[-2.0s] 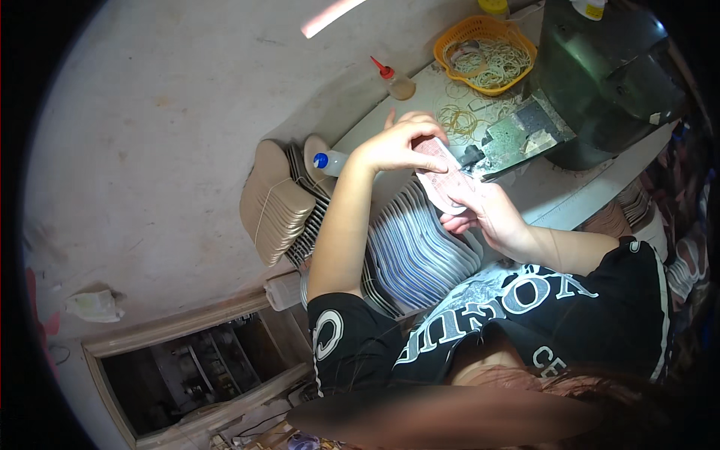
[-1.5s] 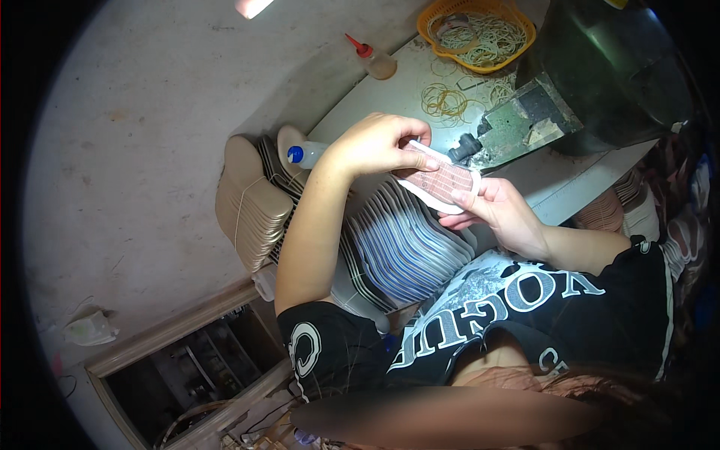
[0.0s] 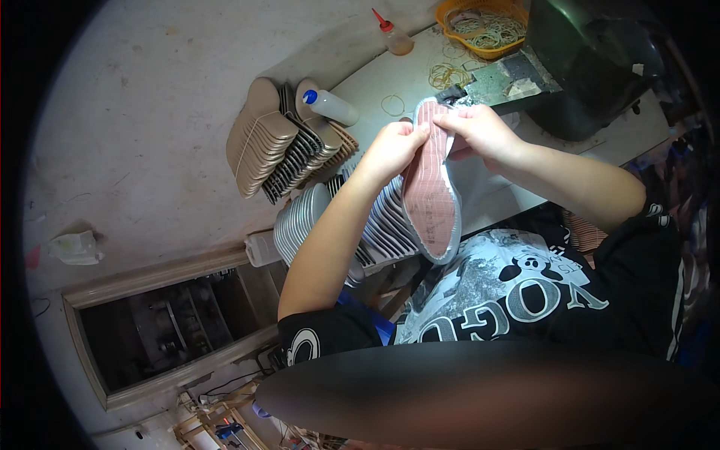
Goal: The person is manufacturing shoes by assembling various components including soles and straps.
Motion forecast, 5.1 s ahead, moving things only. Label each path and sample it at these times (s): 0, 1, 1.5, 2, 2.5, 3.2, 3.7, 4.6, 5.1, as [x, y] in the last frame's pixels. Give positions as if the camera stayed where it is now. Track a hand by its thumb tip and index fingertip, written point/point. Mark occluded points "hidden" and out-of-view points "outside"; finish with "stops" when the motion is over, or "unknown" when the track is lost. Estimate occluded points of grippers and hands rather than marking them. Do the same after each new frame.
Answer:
pink insole with grey edging: [431, 182] [406, 162] [462, 195] [494, 178] [460, 163] stops
pink insole with grey edging: hidden hidden [410, 157] [410, 157] [425, 172] [417, 198] [418, 183] [416, 136] [416, 123]
left hand: [429, 124]/[433, 144] [374, 122]/[385, 112] [467, 199]/[463, 163] [451, 199]/[429, 174] [444, 203]/[427, 179] [404, 202]/[399, 175] [436, 184]/[430, 166] [449, 145]/[436, 130] [418, 106]/[412, 103]
right hand: [439, 119]/[434, 130] [454, 200]/[452, 200] [491, 218]/[477, 208] [523, 210]/[524, 201] [450, 198]/[456, 201] [504, 225]/[502, 218] [450, 192]/[445, 207] [459, 180]/[470, 183] [464, 172]/[460, 172]

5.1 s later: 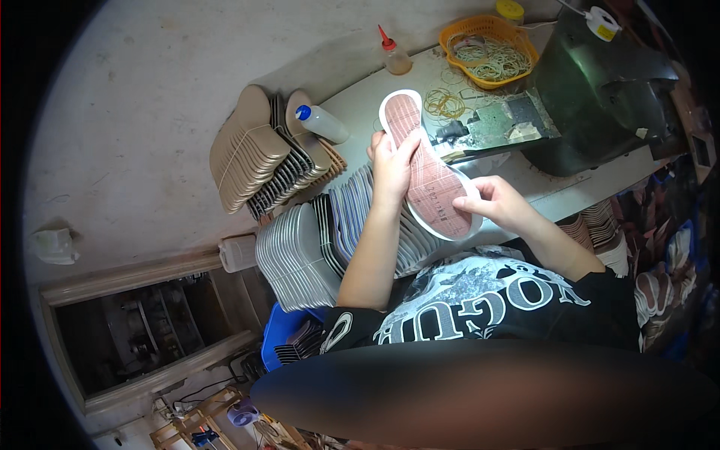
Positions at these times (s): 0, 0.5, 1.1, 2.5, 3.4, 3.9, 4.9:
pink insole with grey edging: [428, 171] [435, 142] [416, 124] [429, 211] [446, 172] [428, 134] [407, 121]
left hand: [416, 135]/[409, 129] [423, 124]/[414, 127] [427, 121]/[408, 96] [430, 157]/[417, 180] [419, 150]/[406, 167] [394, 111]/[366, 114] [425, 159]/[409, 158]
right hand: [457, 207]/[451, 205] [466, 224]/[460, 228] [449, 188]/[438, 200] [444, 157]/[437, 170] [469, 234]/[467, 241] [448, 181]/[439, 192] [447, 155]/[433, 174]

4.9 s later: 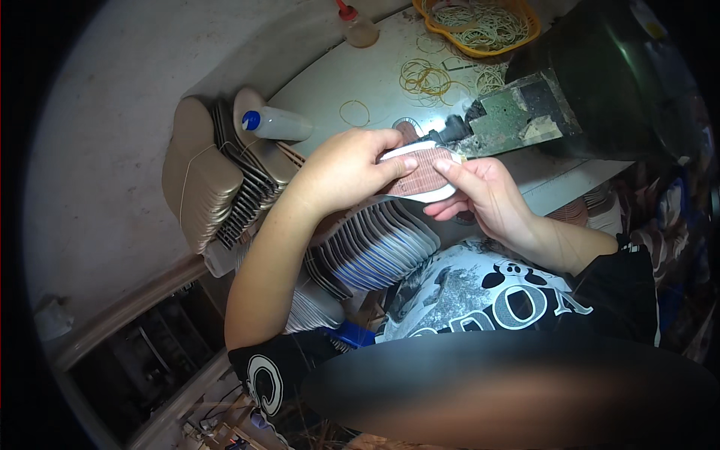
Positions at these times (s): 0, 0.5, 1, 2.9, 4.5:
pink insole with grey edging: [403, 175] [372, 207] [394, 216] [424, 232] [456, 225]
left hand: [414, 166]/[393, 163] [405, 154]/[392, 167] [409, 152]/[406, 169] [363, 239]/[344, 230] [401, 238]/[407, 213]
right hand: [443, 161]/[425, 182] [439, 147]/[421, 166] [434, 151]/[423, 164] [469, 249]/[469, 237] [475, 264]/[457, 261]

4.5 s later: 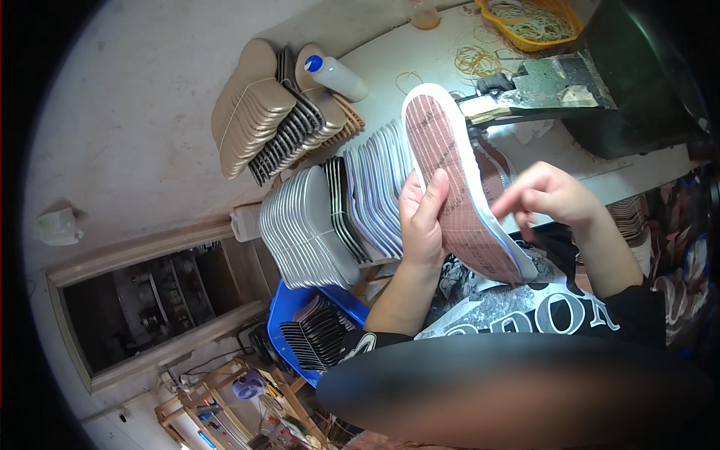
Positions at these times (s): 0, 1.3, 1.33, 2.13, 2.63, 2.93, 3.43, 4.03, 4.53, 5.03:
pink insole with grey edging: [459, 191] [477, 128] [477, 128] [456, 112] [446, 116] [445, 116] [431, 125] [452, 168] [480, 162] [471, 136]
left hand: [439, 176]/[448, 156] [459, 75]/[447, 74] [461, 74]/[449, 74] [459, 120]/[459, 86] [454, 109]/[438, 100] [451, 106]/[439, 100] [444, 113]/[431, 110] [462, 121]/[454, 140] [475, 131]/[463, 151] [446, 96]/[440, 122]
right hand: [512, 214]/[493, 214] [512, 183]/[498, 183] [511, 184]/[498, 184] [482, 146]/[463, 155] [487, 119]/[462, 130] [485, 125]/[462, 131] [489, 116]/[466, 133] [485, 113]/[471, 127] [491, 118]/[487, 137] [497, 218]/[487, 226]

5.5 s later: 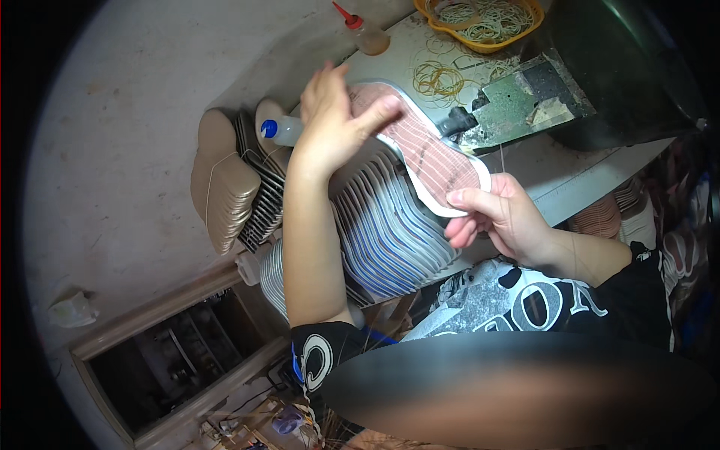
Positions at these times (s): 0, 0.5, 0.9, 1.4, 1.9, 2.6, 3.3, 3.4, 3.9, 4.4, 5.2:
pink insole with grey edging: [419, 144] [410, 145] [406, 162] [400, 172] [391, 221] [457, 224] [430, 174] [418, 207] [431, 272] [431, 263] [428, 256]
left hand: [400, 105]/[347, 73] [418, 154]/[402, 128] [417, 156]/[407, 146] [417, 163]/[398, 173] [418, 164]/[405, 180] [425, 149]/[430, 172] [384, 97]/[386, 126] [364, 129]/[385, 133] [419, 229]/[445, 216] [425, 232]/[438, 217] [428, 222]/[432, 209]
right hand: [457, 195]/[447, 211] [449, 167]/[434, 193] [453, 169]/[431, 185] [453, 166]/[434, 186] [447, 153]/[431, 174] [444, 151]/[437, 166] [455, 177]/[440, 186] [449, 228]/[445, 228] [465, 252]/[466, 239] [478, 220]/[485, 213] [470, 233]/[472, 224]

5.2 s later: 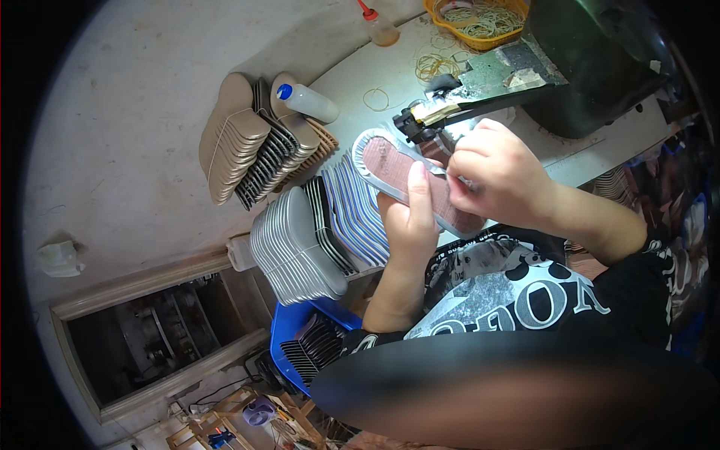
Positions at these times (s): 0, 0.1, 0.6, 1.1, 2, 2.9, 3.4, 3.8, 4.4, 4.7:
pink insole with grey edging: [416, 182] [415, 177] [437, 128] [465, 198] [436, 169] stops
pink insole with grey edging: hidden hidden hidden hidden [423, 181] [396, 184] [406, 144] [432, 121] [413, 121] [407, 118]
left hand: [419, 168]/[423, 161] [402, 157]/[411, 153] [405, 74]/[395, 78] [366, 205]/[362, 201] [415, 202]/[398, 185] [414, 192]/[396, 178] [390, 114]/[380, 106] [414, 83]/[407, 86] [420, 119]/[414, 91] [416, 113]/[402, 102]
right hand: [460, 185]/[462, 173] [470, 176]/[468, 152] [470, 141]/[454, 152] [494, 214]/[490, 219] [447, 212]/[446, 206] [435, 218]/[446, 215] [448, 198]/[444, 201] [466, 172]/[452, 172] [437, 124]/[418, 139] [438, 123]/[420, 138]

